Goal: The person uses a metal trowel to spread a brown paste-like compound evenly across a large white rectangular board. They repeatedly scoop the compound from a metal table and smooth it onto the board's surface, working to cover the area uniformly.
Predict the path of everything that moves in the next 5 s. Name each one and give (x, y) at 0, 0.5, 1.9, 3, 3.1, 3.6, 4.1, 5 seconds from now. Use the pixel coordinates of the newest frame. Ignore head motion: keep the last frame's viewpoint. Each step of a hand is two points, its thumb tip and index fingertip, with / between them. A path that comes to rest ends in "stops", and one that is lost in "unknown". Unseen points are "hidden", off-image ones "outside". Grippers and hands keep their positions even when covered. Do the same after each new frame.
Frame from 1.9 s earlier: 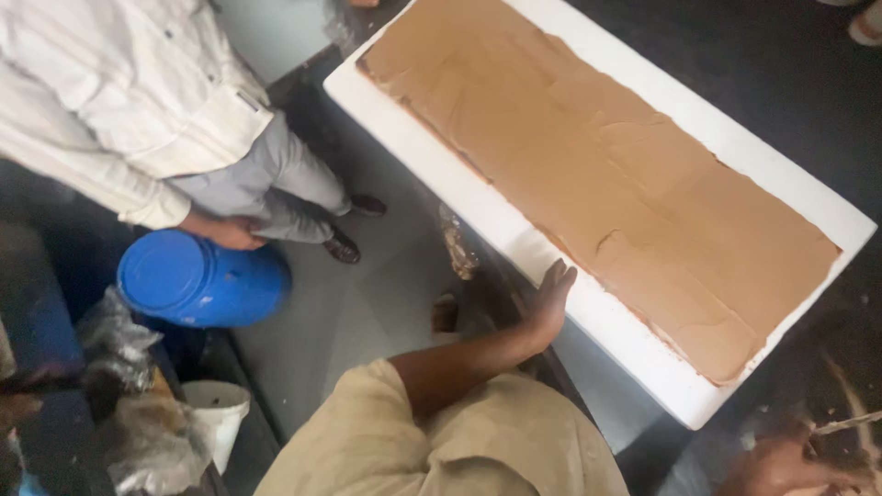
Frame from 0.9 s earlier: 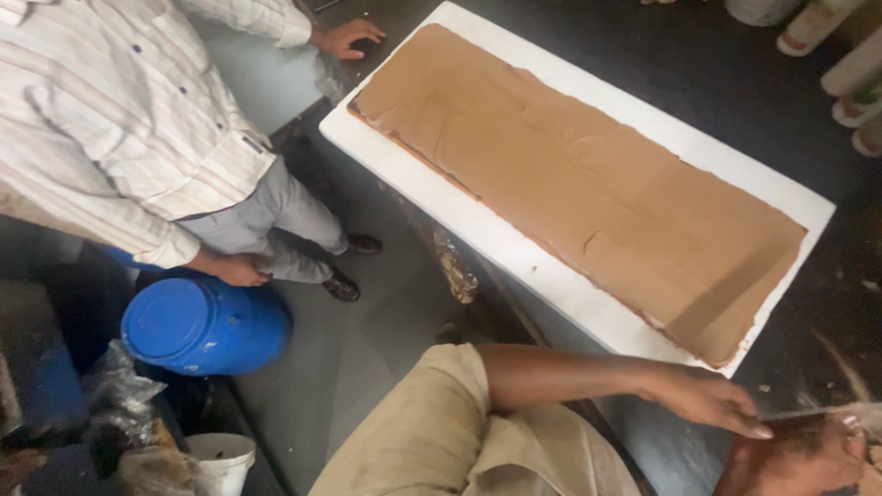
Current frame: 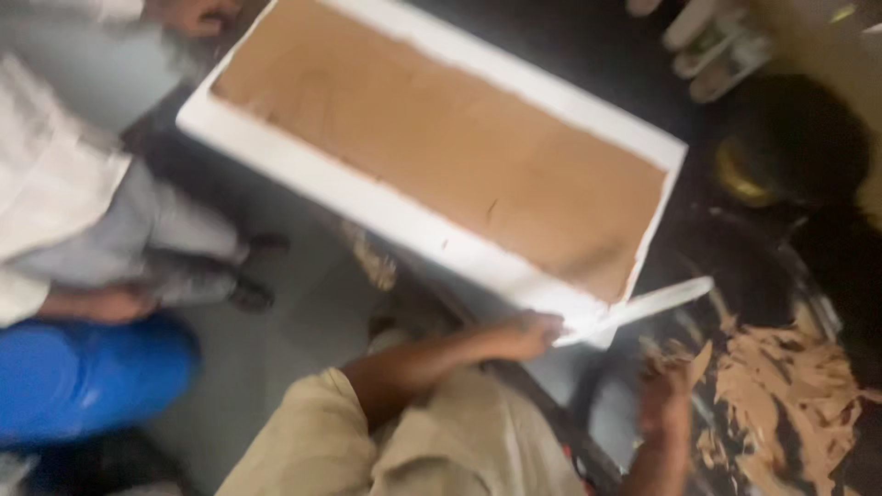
white rectangular board with brown coated slab: (438, 145) (438, 145) (589, 223) (520, 235) (511, 231) (499, 225) (499, 220) (527, 217)
long metal palette knife: (631, 311) (733, 453) outside (560, 300) (539, 291) (477, 279) (435, 273) (451, 258)
left hand: (558, 357)/(576, 343) (332, 224)/(351, 215) (445, 333)/(457, 360) (372, 313)/(375, 311) (362, 306)/(368, 307) (363, 285)/(374, 279) (355, 274)/(371, 279) (346, 268)/(371, 276)
right hand: (673, 383)/(666, 362) (699, 439)/(725, 449) outside (552, 344)/(552, 342) (532, 343)/(533, 337) (481, 327)/(481, 316) (437, 316)/(438, 312) (457, 312)/(458, 305)

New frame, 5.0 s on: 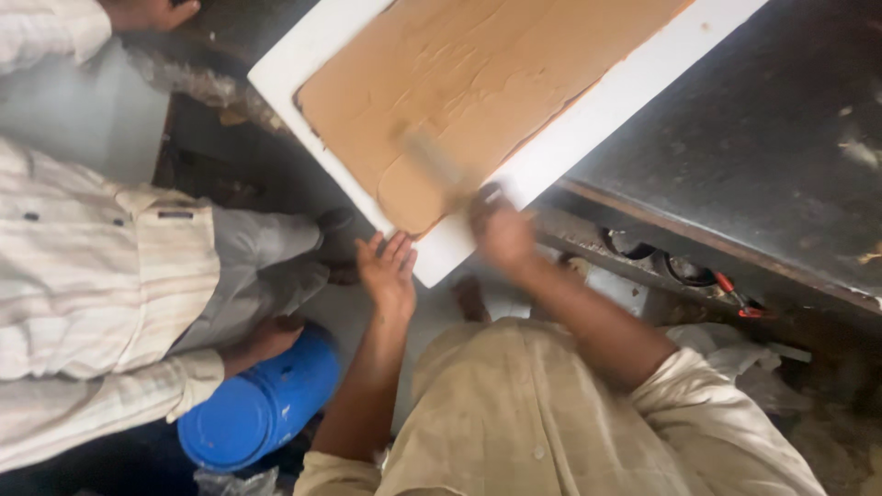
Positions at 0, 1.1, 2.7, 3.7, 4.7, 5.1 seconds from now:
white rectangular board with brown coated slab: (496, 76) outside outside outside outside outside
long metal palette knife: (444, 168) outside (655, 22) outside outside (861, 82)
left hand: (356, 245)/(382, 232) (529, 160)/(544, 165) (555, 152)/(565, 150) (765, 220)/(773, 222) (479, 146)/(464, 145) (470, 94)/(461, 105)
right hand: (482, 215)/(479, 208) outside (670, 69)/(671, 57) unknown

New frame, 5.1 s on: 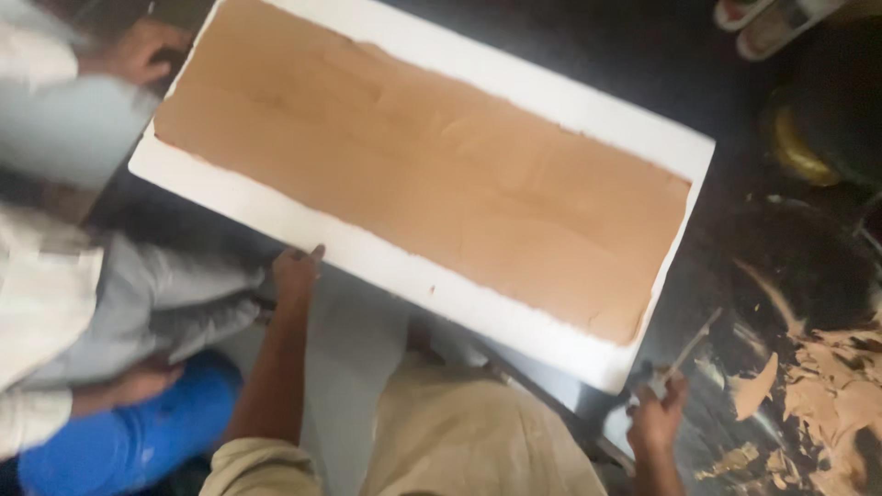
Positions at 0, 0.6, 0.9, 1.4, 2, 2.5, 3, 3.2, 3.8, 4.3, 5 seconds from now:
white rectangular board with brown coated slab: (420, 172) (387, 175) (402, 200) (397, 245) (397, 245) (397, 245) (397, 245) (397, 245) (397, 245) (347, 263) (407, 251)
long metal palette knife: (685, 353) (627, 145) (637, 177) (821, 336) outside outside outside outside outside (806, 454) (784, 479)
left hand: (318, 249)/(308, 256) (399, 364)/(395, 354) (402, 367)/(407, 379) (483, 474)/(494, 462) outside outside outside outside outside (388, 451)/(357, 422) (458, 457)/(429, 438)
right hand: (650, 380)/(673, 362) (636, 188)/(638, 167) (636, 221)/(640, 197) (740, 367)/(765, 355) outside outside outside outside outside (804, 488)/(816, 492) (801, 485)/(794, 468)

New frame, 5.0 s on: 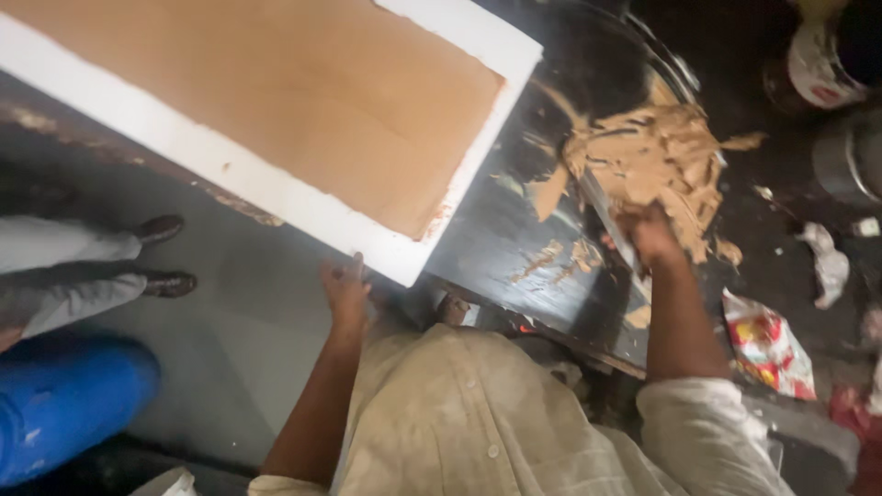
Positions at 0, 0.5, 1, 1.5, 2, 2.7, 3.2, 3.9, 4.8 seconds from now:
white rectangular board with brown coated slab: (276, 90) (290, 99) (290, 99) (290, 99) (290, 99) (290, 99) (173, 23) (222, 43) (250, 67)
long metal palette knife: (609, 220) (406, 141) outside outside outside (52, 33) (276, 17) (566, 236) (250, 74)
left hand: (359, 260)/(333, 259) (250, 243)/(222, 240) (81, 202)/(49, 193) (67, 202)/(47, 196) (70, 200)/(56, 197) (65, 191)/(59, 188) (199, 189)/(190, 171) (200, 182)/(179, 168) (173, 208)/(167, 208)
right hand: (619, 220)/(615, 211) (436, 170)/(432, 163) (50, 61)/(54, 65) (8, 25)/(11, 24) outside (56, 37)/(58, 36) (314, 80)/(315, 71) (570, 236)/(568, 233) (263, 105)/(261, 98)

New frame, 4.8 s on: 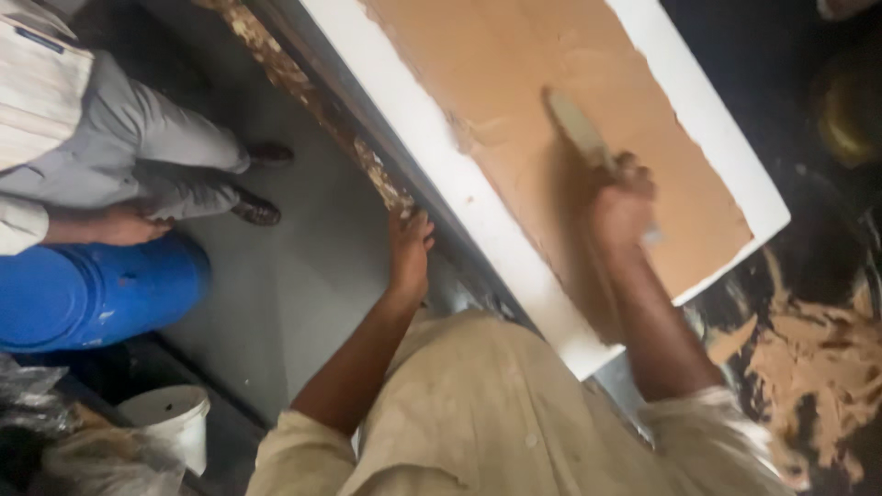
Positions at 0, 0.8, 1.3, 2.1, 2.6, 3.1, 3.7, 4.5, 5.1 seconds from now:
long metal palette knife: (590, 145) (552, 136) (579, 155) (809, 400) (670, 280) (546, 194) (520, 206) (540, 240) (554, 199)
left hand: (424, 216)/(405, 203) (411, 215)/(401, 204) (423, 214)/(416, 204) (529, 211)/(533, 198) (470, 230)/(469, 213) (389, 251)/(387, 239) (385, 246)/(384, 235) (376, 240)/(378, 230) (376, 241)/(378, 232)
right hand: (583, 177)/(583, 170) (558, 154)/(555, 149) (570, 201)/(569, 196) (793, 414)/(799, 419) (682, 307)/(672, 299) (558, 235)/(552, 222) (520, 225)/(521, 210) (578, 242)/(571, 236) (565, 223)/(555, 215)

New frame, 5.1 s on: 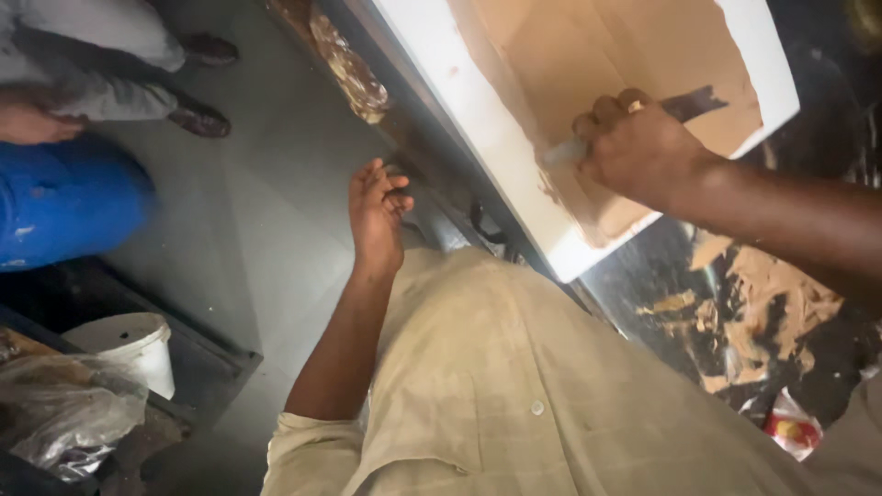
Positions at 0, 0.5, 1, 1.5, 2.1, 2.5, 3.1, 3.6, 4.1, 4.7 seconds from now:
long metal palette knife: (620, 128) (612, 33) (615, 48) (607, 54) (776, 223) (748, 337) (635, 166) outside outside outside
left hand: (381, 177)/(381, 164) (383, 183)/(381, 167) (381, 181)/(382, 167) (384, 174)/(385, 163) (480, 170)/(477, 148) (529, 193)/(521, 159) (456, 168)/(441, 144) (280, 127)/(267, 115) (226, 106)/(222, 100) (217, 90)/(217, 83)
right hand: (633, 160)/(618, 149) (612, 73)/(599, 67) (588, 64)/(586, 60) (584, 81)/(578, 73) (749, 269)/(756, 265) (735, 348)/(724, 351) (642, 212)/(635, 198) outside outside outside

